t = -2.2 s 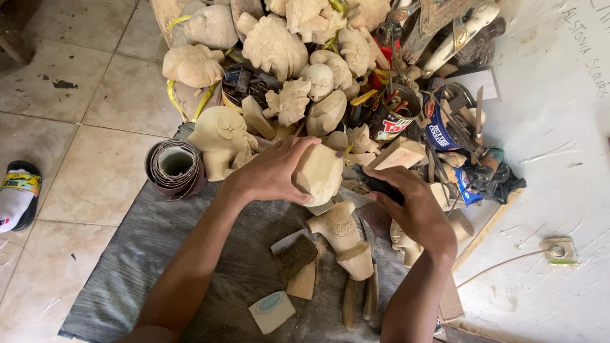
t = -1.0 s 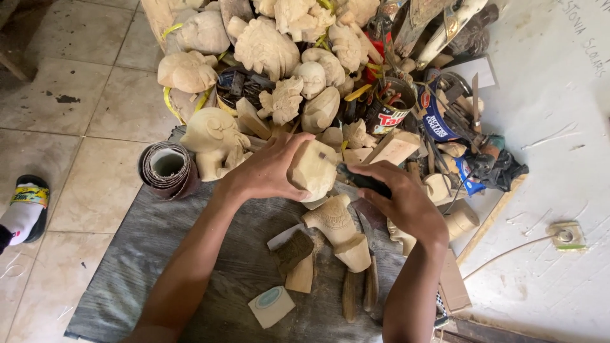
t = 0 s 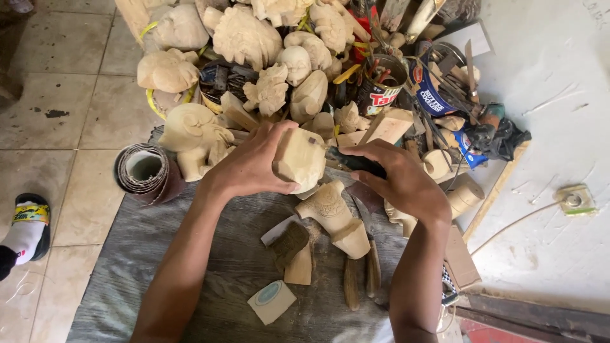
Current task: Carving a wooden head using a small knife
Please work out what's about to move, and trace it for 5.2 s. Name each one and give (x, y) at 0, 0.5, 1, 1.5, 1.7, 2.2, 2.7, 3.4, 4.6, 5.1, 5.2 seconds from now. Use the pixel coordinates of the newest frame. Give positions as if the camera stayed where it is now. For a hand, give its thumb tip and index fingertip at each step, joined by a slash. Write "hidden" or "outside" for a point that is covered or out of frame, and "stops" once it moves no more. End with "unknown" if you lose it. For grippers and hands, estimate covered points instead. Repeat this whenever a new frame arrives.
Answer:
right hand: (353, 174)/(342, 150) (354, 171)/(342, 149) (357, 165)/(343, 144) (355, 169)/(336, 148) (351, 173)/(336, 153) (355, 168)/(341, 148) (356, 164)/(341, 143) (352, 163)/(343, 146) (358, 165)/(347, 141) (359, 168)/(347, 146) (359, 163)/(348, 142)

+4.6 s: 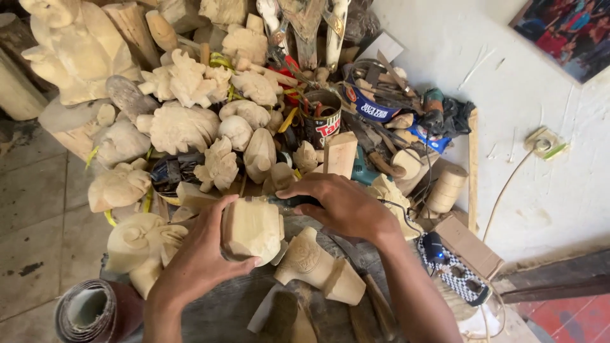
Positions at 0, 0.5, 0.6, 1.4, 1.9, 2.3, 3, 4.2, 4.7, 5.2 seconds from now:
right hand: (300, 212)/(282, 194) (302, 215)/(283, 199) (301, 210)/(283, 195) (298, 213)/(282, 208) (292, 218)/(278, 213) (292, 214)/(279, 207) (306, 211)/(292, 205) (295, 215)/(282, 209) (298, 208)/(284, 201) (303, 210)/(286, 200)

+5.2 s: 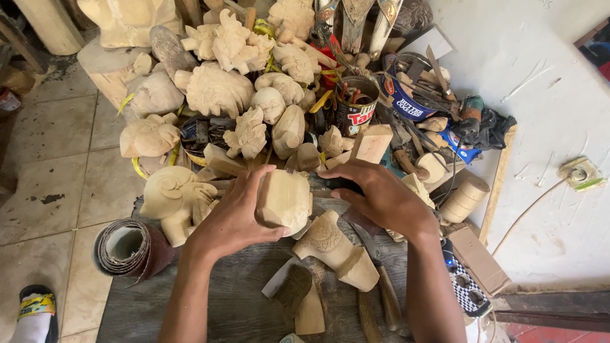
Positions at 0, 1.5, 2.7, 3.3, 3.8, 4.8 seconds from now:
dark handheld rotary sanding tool: (342, 184) (337, 195) (336, 194) (341, 197) (345, 191) (344, 183)
left hand: (286, 233)/(271, 165) (285, 233)/(272, 166) (286, 234)/(273, 167) (285, 234)/(271, 167) (280, 234)/(268, 167) (296, 223)/(273, 162)
right hand: (338, 191)/(322, 179) (334, 204)/(314, 192) (328, 201)/(312, 190) (331, 207)/(316, 196) (336, 202)/(323, 192) (334, 191)/(321, 177)

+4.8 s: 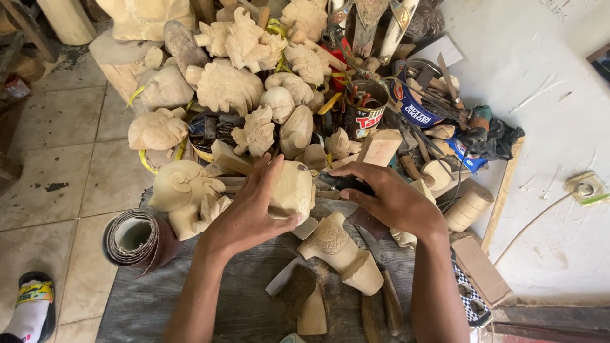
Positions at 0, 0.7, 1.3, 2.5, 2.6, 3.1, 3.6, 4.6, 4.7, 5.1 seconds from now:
left hand: (302, 222)/(282, 160) (298, 216)/(287, 163) (289, 210)/(281, 164) (289, 210)/(278, 157) (293, 207)/(279, 157) (292, 213)/(283, 160) (293, 215)/(285, 162) (291, 214)/(285, 162) (293, 214)/(285, 162) (296, 216)/(286, 163)
right hand: (342, 192)/(330, 177) (343, 191)/(330, 179) (348, 197)/(331, 183) (344, 193)/(327, 171) (342, 199)/(329, 183) (341, 199)/(337, 184) (340, 200)/(338, 188) (343, 201)/(341, 188) (341, 198)/(337, 186) (344, 202)/(338, 191)

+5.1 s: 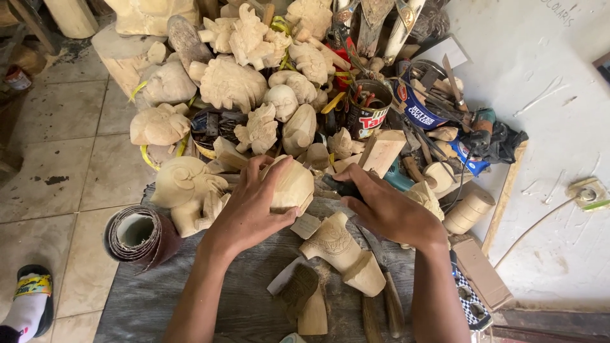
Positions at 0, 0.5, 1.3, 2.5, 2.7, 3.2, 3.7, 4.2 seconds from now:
left hand: (298, 216)/(289, 162) (290, 208)/(285, 165) (288, 201)/(289, 159) (285, 198)/(285, 158) (289, 205)/(293, 160) (288, 203)/(279, 155) (288, 206)/(283, 156) (293, 200)/(286, 150)

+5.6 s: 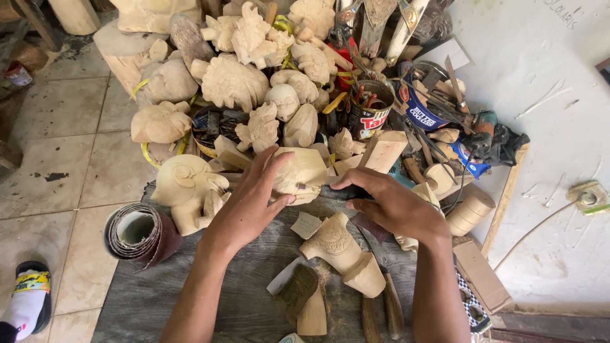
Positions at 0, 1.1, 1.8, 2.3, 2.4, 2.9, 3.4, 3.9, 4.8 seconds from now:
faceted pale wooden head carving: (297, 175) (293, 173) (281, 172) (280, 173) (280, 173) (280, 173) (281, 174) stops
dark handheld rotary sanding tool: (350, 192) (348, 190) (334, 189) (332, 187) (331, 189) (332, 185) (331, 188) (331, 182) (331, 191)
left hand: (293, 195)/(295, 148) (296, 203)/(286, 152) (294, 202)/(278, 155) (297, 201)/(276, 159) (297, 202)/(276, 160) (295, 204)/(275, 163) (297, 206)/(275, 164) (295, 204)/(275, 163) (295, 196)/(270, 153)
right hand: (345, 201)/(335, 193) (352, 203)/(339, 180) (335, 199)/(330, 186) (332, 196)/(328, 188) (332, 197)/(329, 192) (335, 195)/(334, 187) (331, 202)/(325, 188) (332, 193)/(324, 176) (325, 198)/(315, 174)

